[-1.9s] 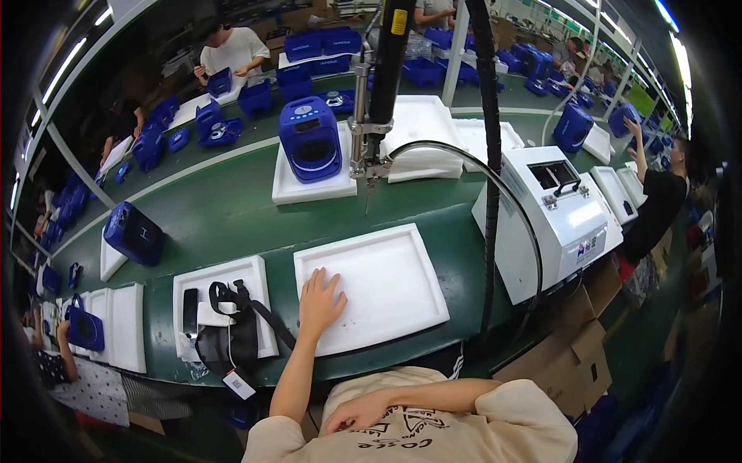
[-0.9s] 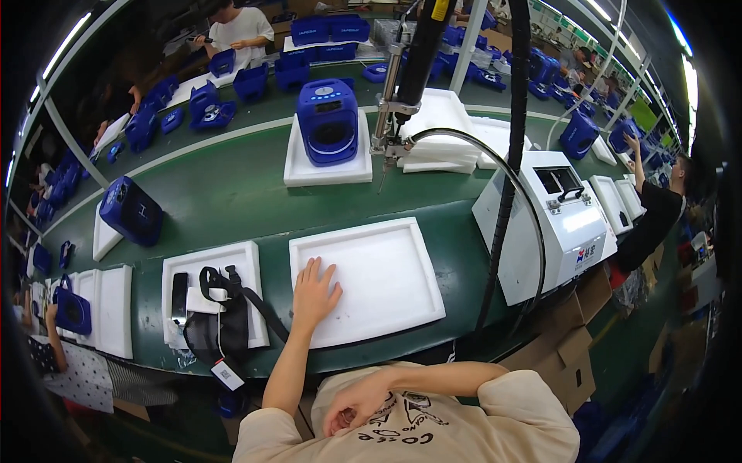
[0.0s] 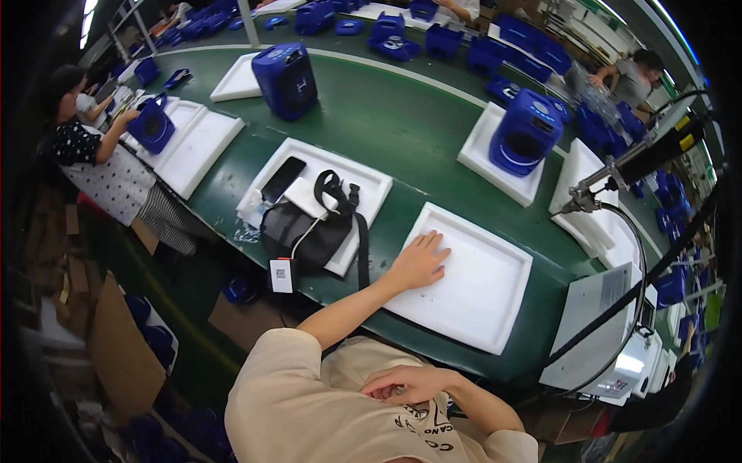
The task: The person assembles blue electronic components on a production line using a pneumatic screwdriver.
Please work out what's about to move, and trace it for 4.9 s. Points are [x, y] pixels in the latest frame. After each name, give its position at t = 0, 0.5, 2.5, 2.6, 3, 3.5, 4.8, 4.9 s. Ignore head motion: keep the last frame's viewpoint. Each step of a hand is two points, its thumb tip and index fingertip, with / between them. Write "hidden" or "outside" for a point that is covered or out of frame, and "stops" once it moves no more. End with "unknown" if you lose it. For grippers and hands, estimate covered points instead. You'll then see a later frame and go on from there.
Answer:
blue portable speaker: [285, 81] [285, 81] [313, 80] [315, 80] [334, 86] [359, 74] [466, 280] [468, 277]
left hand: [441, 267]/[447, 248] [440, 267]/[447, 248] [304, 68]/[280, 77] [308, 69]/[282, 78] [321, 101]/[312, 93] [338, 121]/[328, 82] [430, 303]/[418, 252] [432, 299]/[421, 249]
right hand: [384, 402]/[367, 398] [333, 401]/[318, 400] [463, 310]/[463, 309] [461, 302]/[462, 301] [404, 110]/[397, 110] [429, 108]/[414, 96] [490, 327]/[481, 302] [491, 319]/[481, 295]

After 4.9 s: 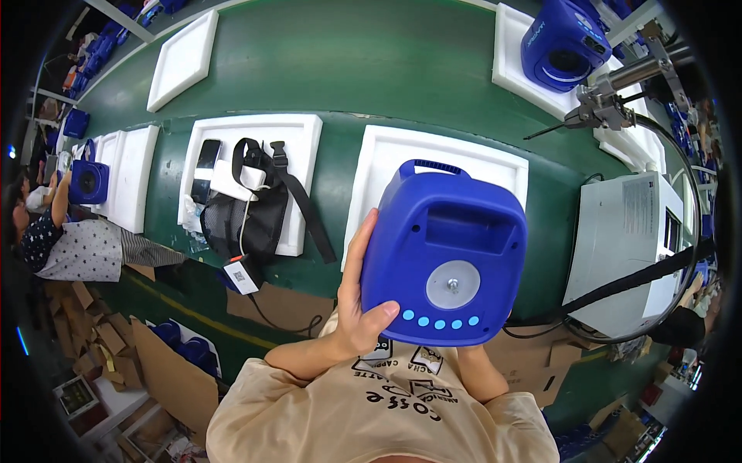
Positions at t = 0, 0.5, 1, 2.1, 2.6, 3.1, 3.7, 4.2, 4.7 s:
blue portable speaker: [444, 257] [446, 256] [443, 260] [419, 257] [404, 245] [412, 242] [442, 228] [452, 195] [449, 194]
hanging pneumatic screwdriver: [635, 74] [635, 74] [635, 74] [635, 74] [635, 74] [635, 74] [677, 56] hidden hidden
left hand: [396, 303]/[371, 219] [395, 305]/[371, 221] [390, 309]/[367, 225] [353, 308]/[342, 240] [328, 295]/[338, 243] [340, 291]/[341, 233] [382, 259]/[370, 185] [403, 184]/[397, 129] [395, 186]/[398, 131]
right hand: [495, 281]/[477, 243] [494, 283]/[472, 244] [496, 284]/[469, 244] [500, 302]/[480, 243] [497, 287]/[482, 228] [504, 282]/[480, 224] unknown

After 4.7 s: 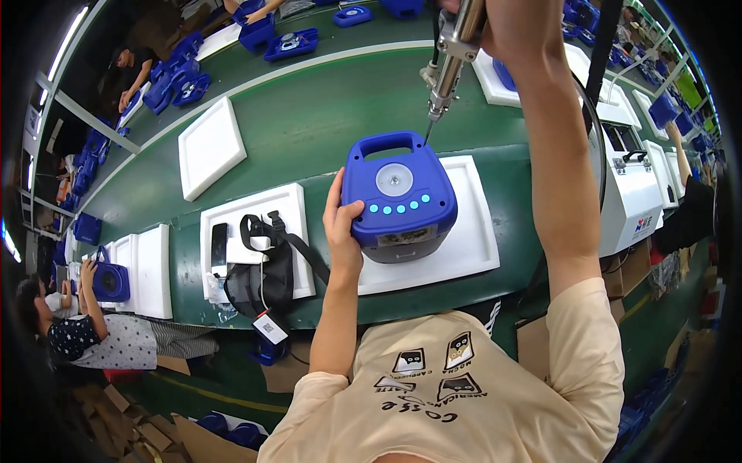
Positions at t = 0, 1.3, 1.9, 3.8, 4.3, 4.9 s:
hanging pneumatic screwdriver: [459, 41] hidden [549, 113] [334, 50] stops
left hand: [355, 202]/[350, 169] [358, 200]/[350, 165] [356, 200]/[349, 167] [369, 202]/[356, 167] stops

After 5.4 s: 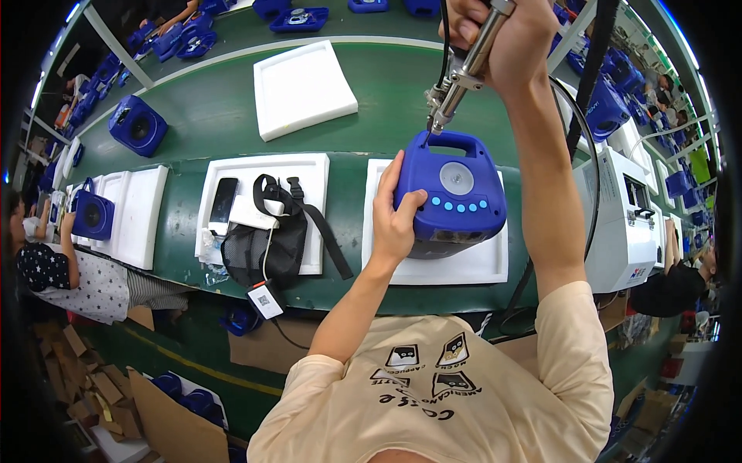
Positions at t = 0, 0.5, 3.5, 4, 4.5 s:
blue portable speaker: [450, 193] [447, 198] [479, 81] [467, 95] [518, 91]
hanging pneumatic screwdriver: [475, 56] [582, 94] hidden hidden [567, 106]
left hand: [418, 194]/[405, 158] [415, 188]/[403, 153] [460, 48]/[452, 51] [485, 80]/[479, 79] [555, 411]/[566, 396]

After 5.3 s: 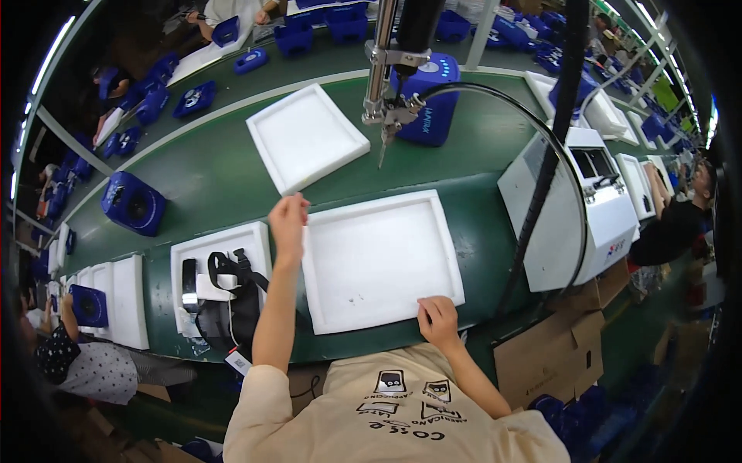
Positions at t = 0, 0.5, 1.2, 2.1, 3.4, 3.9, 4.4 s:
blue portable speaker: [133, 204] [133, 204] [133, 204] [145, 194] [381, 335] [423, 254] [407, 242]
hanging pneumatic screwdriver: [400, 52] [400, 52] [400, 52] [400, 52] [516, 100] [464, 125] [434, 125]
left hand: [301, 195]/[311, 207] [356, 221]/[352, 220] [315, 210]/[310, 195] [126, 186]/[132, 217] [360, 242]/[343, 206] [367, 221]/[361, 194] [365, 222]/[360, 195]
right hand: [422, 304]/[421, 298] [417, 321]/[420, 304] [418, 319]/[420, 304] [422, 325]/[426, 308] unknown

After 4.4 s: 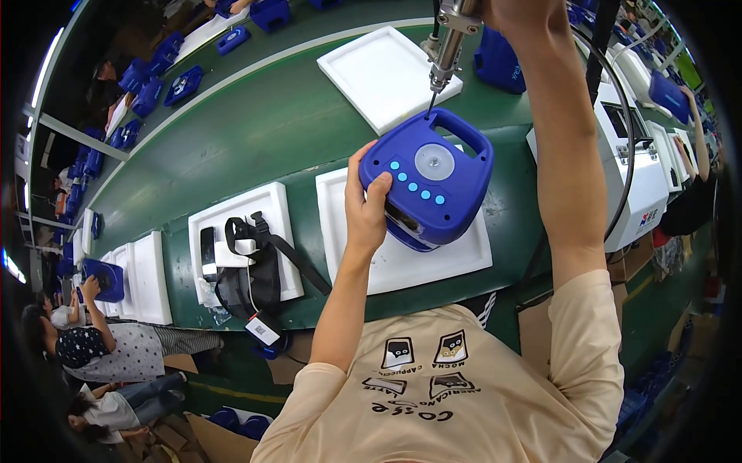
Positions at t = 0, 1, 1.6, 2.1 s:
hanging pneumatic screwdriver: [452, 35] [603, 73] [582, 89] [586, 65]

